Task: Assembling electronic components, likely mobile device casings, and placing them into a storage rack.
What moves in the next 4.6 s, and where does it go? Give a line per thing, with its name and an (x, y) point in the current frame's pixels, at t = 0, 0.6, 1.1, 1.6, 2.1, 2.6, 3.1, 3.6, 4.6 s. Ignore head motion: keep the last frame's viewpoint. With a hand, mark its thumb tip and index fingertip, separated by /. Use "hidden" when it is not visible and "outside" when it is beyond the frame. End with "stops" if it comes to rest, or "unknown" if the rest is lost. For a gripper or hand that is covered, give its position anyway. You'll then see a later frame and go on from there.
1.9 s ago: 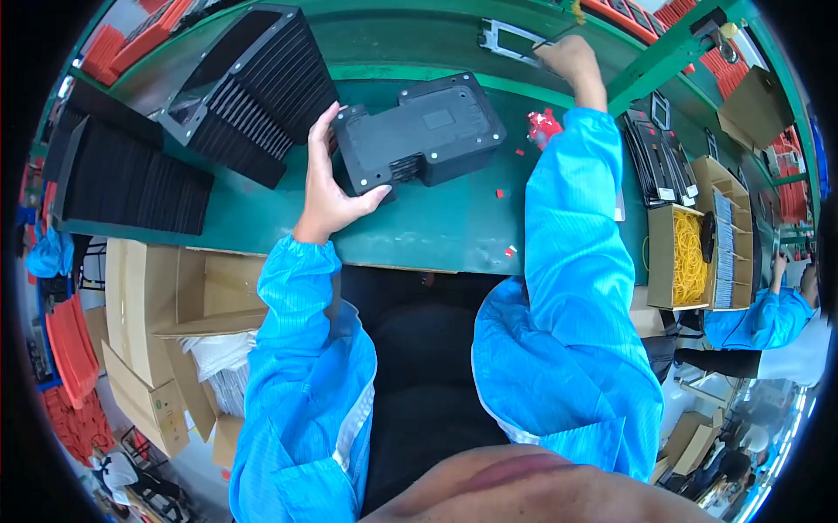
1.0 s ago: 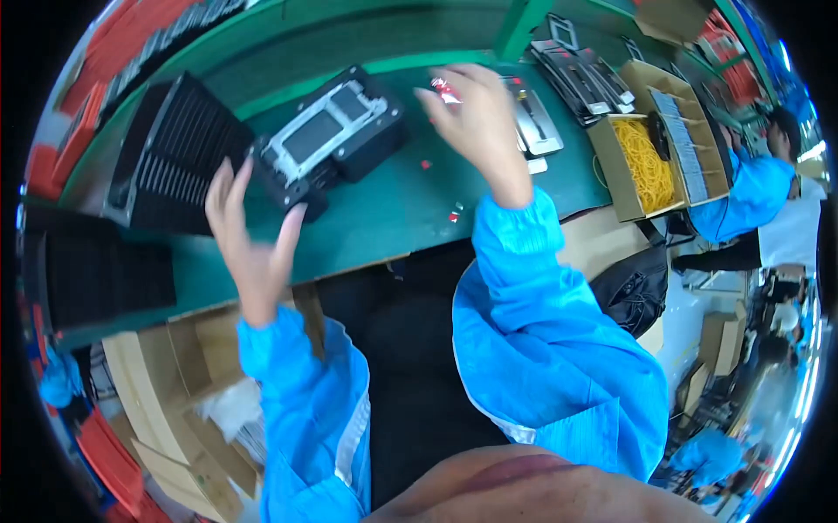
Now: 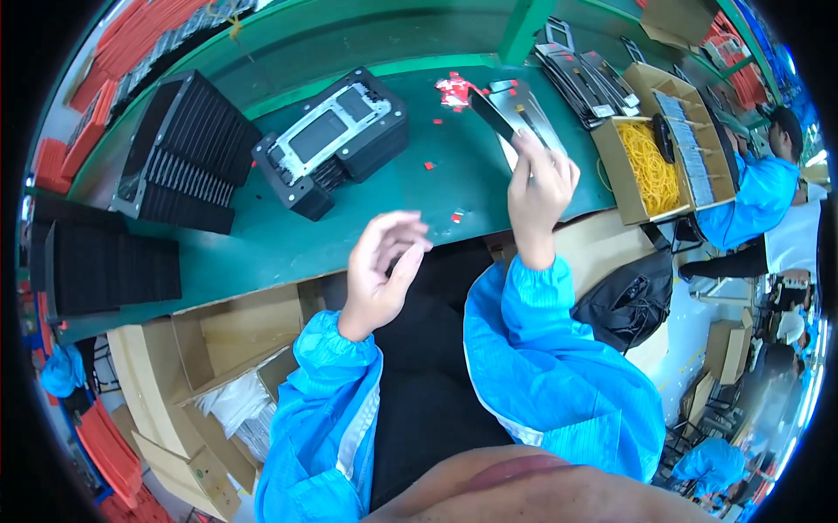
phone screen with flex cable: (495, 118) (405, 229) (325, 196) (298, 101) (338, 101) (333, 116) (331, 116) (336, 123) (289, 121)
black plastic fixture tray: (329, 135) (329, 135) (329, 135) (329, 135) (329, 135) (329, 135) (329, 135) (329, 135) (283, 135)
left hand: (416, 250)/(412, 210) (427, 257)/(394, 191) (283, 213)/(348, 173) (290, 158)/(267, 112) (342, 130)/(302, 80) (339, 147)/(297, 88) (301, 152)/(265, 108) (300, 180)/(288, 144) (278, 162)/(256, 103)
right hand: (523, 152)/(520, 142) (410, 228)/(409, 219) (429, 83)/(440, 79) (380, 50)/(358, 56) (378, 65)/(365, 58) (371, 96)/(364, 67) (375, 98)/(367, 71) (449, 5)/outside (356, 69)/(346, 119)

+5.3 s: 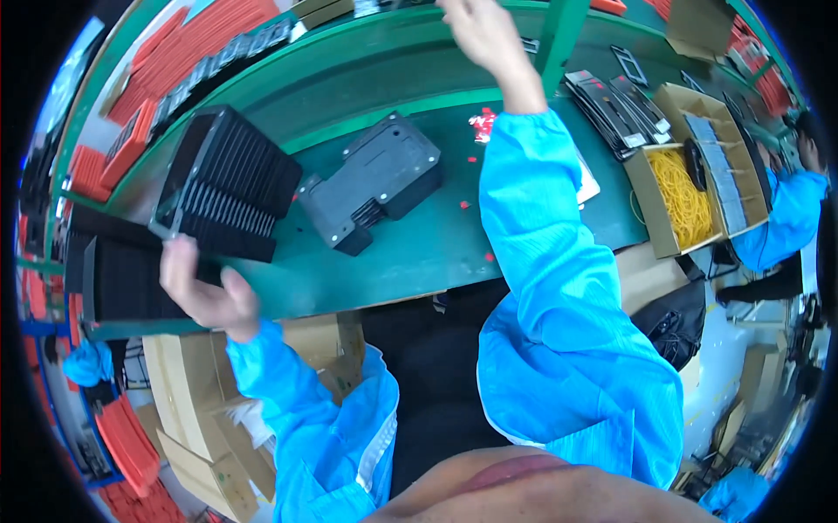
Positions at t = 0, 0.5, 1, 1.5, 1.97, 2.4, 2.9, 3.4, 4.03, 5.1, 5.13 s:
silver phone mid-frame: (528, 44) (511, 50) (440, 78) (351, 182) (339, 192) (359, 185) (359, 185) (359, 185) (359, 185) hidden hidden
phone screen with flex cable: (562, 159) (562, 159) (562, 159) (562, 159) (562, 159) (555, 155) (401, 245) (418, 263) (354, 223) (376, 159) (376, 158)
black plastic fixture tray: (371, 177) (371, 177) (371, 177) (356, 188) (359, 191) (380, 177) stops
left hand: (238, 262)/(179, 242) (364, 247)/(296, 185) (369, 243)/(297, 182) (368, 238)/(290, 180) (366, 242)/(342, 193) (343, 297)/(314, 266) (440, 307)/(415, 226) (430, 324)/(416, 248) (303, 249)/(361, 203) (382, 188)/(339, 128) (380, 189)/(339, 129)
right hand: outside/(450, 9) (475, 51)/(486, 52) (458, 67)/(469, 63) (389, 156)/(400, 146) (372, 178)/(390, 161) (559, 183)/(568, 163) (442, 297)/(428, 262) (454, 270)/(462, 265) (396, 238)/(385, 238) (407, 135)/(404, 113) (406, 137)/(403, 114)

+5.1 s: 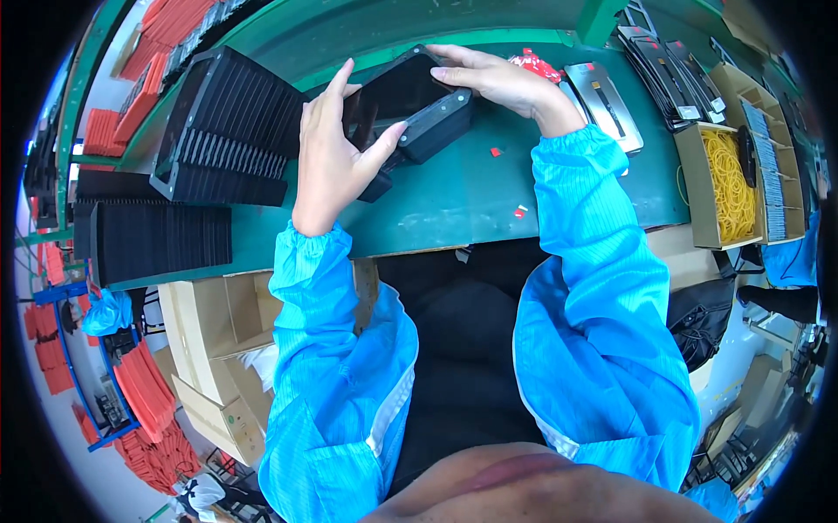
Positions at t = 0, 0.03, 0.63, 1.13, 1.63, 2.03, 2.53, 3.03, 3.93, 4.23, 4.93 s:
phone screen with flex cable: (395, 95) (395, 95) (393, 101) (385, 105) (394, 105) (394, 105) (394, 105) (394, 105) (180, 112) (169, 130) (169, 130)
black plastic fixture tray: (403, 111) (403, 111) (403, 111) (403, 111) (403, 111) (394, 116) (370, 126) (374, 131) (182, 117) (174, 133) (174, 133)
short stack of black fixture trays: (422, 141) (422, 141) (422, 141) (422, 141) (422, 141) (422, 141) (422, 141) (422, 141) (422, 141) (422, 141) (379, 106)
thin tool on yellow cord: hidden hidden hidden hidden outside (427, 28) (418, 92) (410, 161) outside outside outside
left hand: (400, 127)/(351, 62) (398, 129)/(350, 63) (395, 137)/(349, 71) (344, 162)/(324, 124) (344, 164)/(326, 127) (360, 182)/(324, 122) (383, 169)/(358, 109) (387, 175)/(359, 116) (191, 164)/(159, 139) (206, 174)/(137, 176) (334, 130)/(335, 101)
right hand: (431, 71)/(429, 47) (430, 73)/(429, 48) (426, 76)/(425, 46) (423, 80)/(411, 47) (436, 88)/(418, 63) (440, 67)/(423, 50) outside (430, 157)/(439, 189) outside outside outside

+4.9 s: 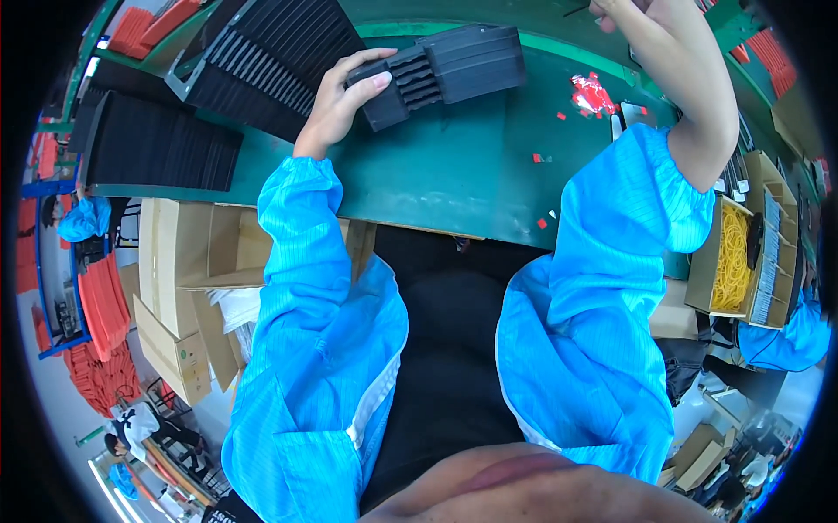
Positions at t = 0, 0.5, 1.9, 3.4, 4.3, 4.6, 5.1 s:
short stack of black fixture trays: (439, 75) (437, 69) (436, 86) (452, 100) stops
thin tool on yellow cord: (580, 9) (484, 54) outside hidden hidden outside outside
left hand: (385, 82)/(393, 55) (382, 73)/(395, 52) (388, 117)/(388, 68) (402, 148)/(378, 70) (400, 138)/(361, 67) (378, 134)/(349, 87) (319, 132)/(329, 102)
right hand: outside outside/(496, 20) outside outside (653, 153)/(675, 148) (662, 147)/(678, 145) (649, 127)/(649, 135)

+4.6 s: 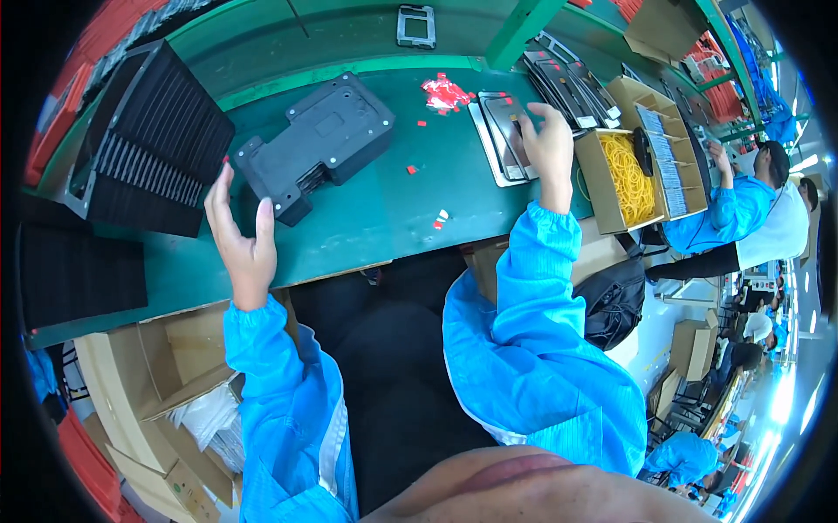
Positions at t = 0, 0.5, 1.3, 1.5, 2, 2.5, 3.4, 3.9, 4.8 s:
silver phone mid-frame: (416, 26) (416, 26) (416, 26) (416, 26) (416, 26) (416, 26) (416, 26) (345, 30) (297, 144)
left hand: (263, 202)/(225, 166) (210, 220)/(210, 187) (210, 216)/(221, 241) (210, 214)/(223, 240) (211, 216)/(225, 237) (210, 216)/(222, 236) (219, 210)/(228, 230) (226, 220)/(237, 237) (256, 215)/(246, 217)
right hand: (524, 112)/(539, 104) (507, 99)/(510, 107) (496, 112)/(506, 109) (503, 95)/(510, 101) (505, 90)/(506, 97) (506, 110)/(509, 111) (448, 73)/(458, 77) (365, 30)/(367, 26) (333, 113)/(339, 99)

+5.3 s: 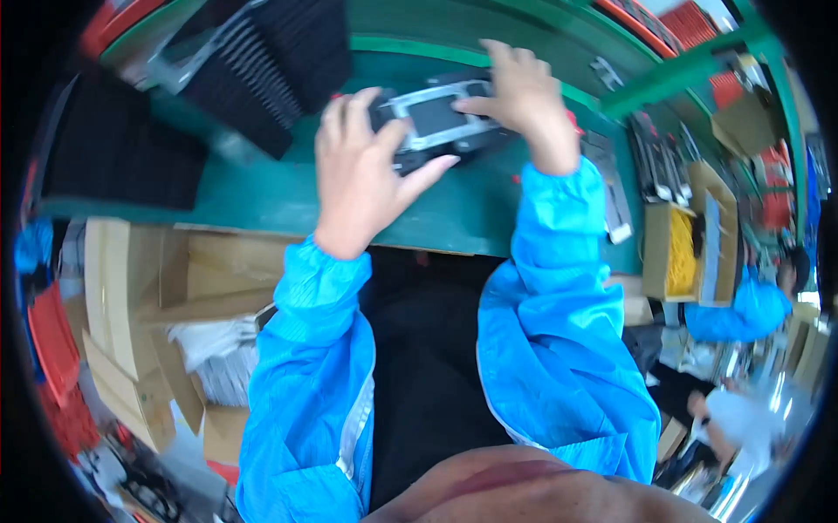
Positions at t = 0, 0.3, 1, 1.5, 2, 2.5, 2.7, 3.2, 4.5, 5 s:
phone screen with flex cable: (603, 192) (603, 192) (475, 205) (478, 258) (474, 279) (460, 210) (444, 178) (418, 80) (431, 108) (427, 110)
left hand: (437, 157)/(404, 127) (425, 166)/(401, 125) (520, 287)/(502, 190) (492, 273)/(468, 199) (491, 287)/(478, 216) (415, 218)/(465, 196) (396, 180)/(467, 174) (407, 127)/(376, 71) (445, 137)/(422, 67) (364, 145)/(365, 96)
right hand: (462, 102)/(491, 48) (474, 106)/(513, 63) (526, 253)/(537, 234) (553, 260)/(539, 231) (522, 291)/(509, 268) (495, 275)/(478, 238) (510, 232)/(498, 193) (536, 75)/(524, 72) (480, 103)/(475, 76) (478, 106)/(469, 73)

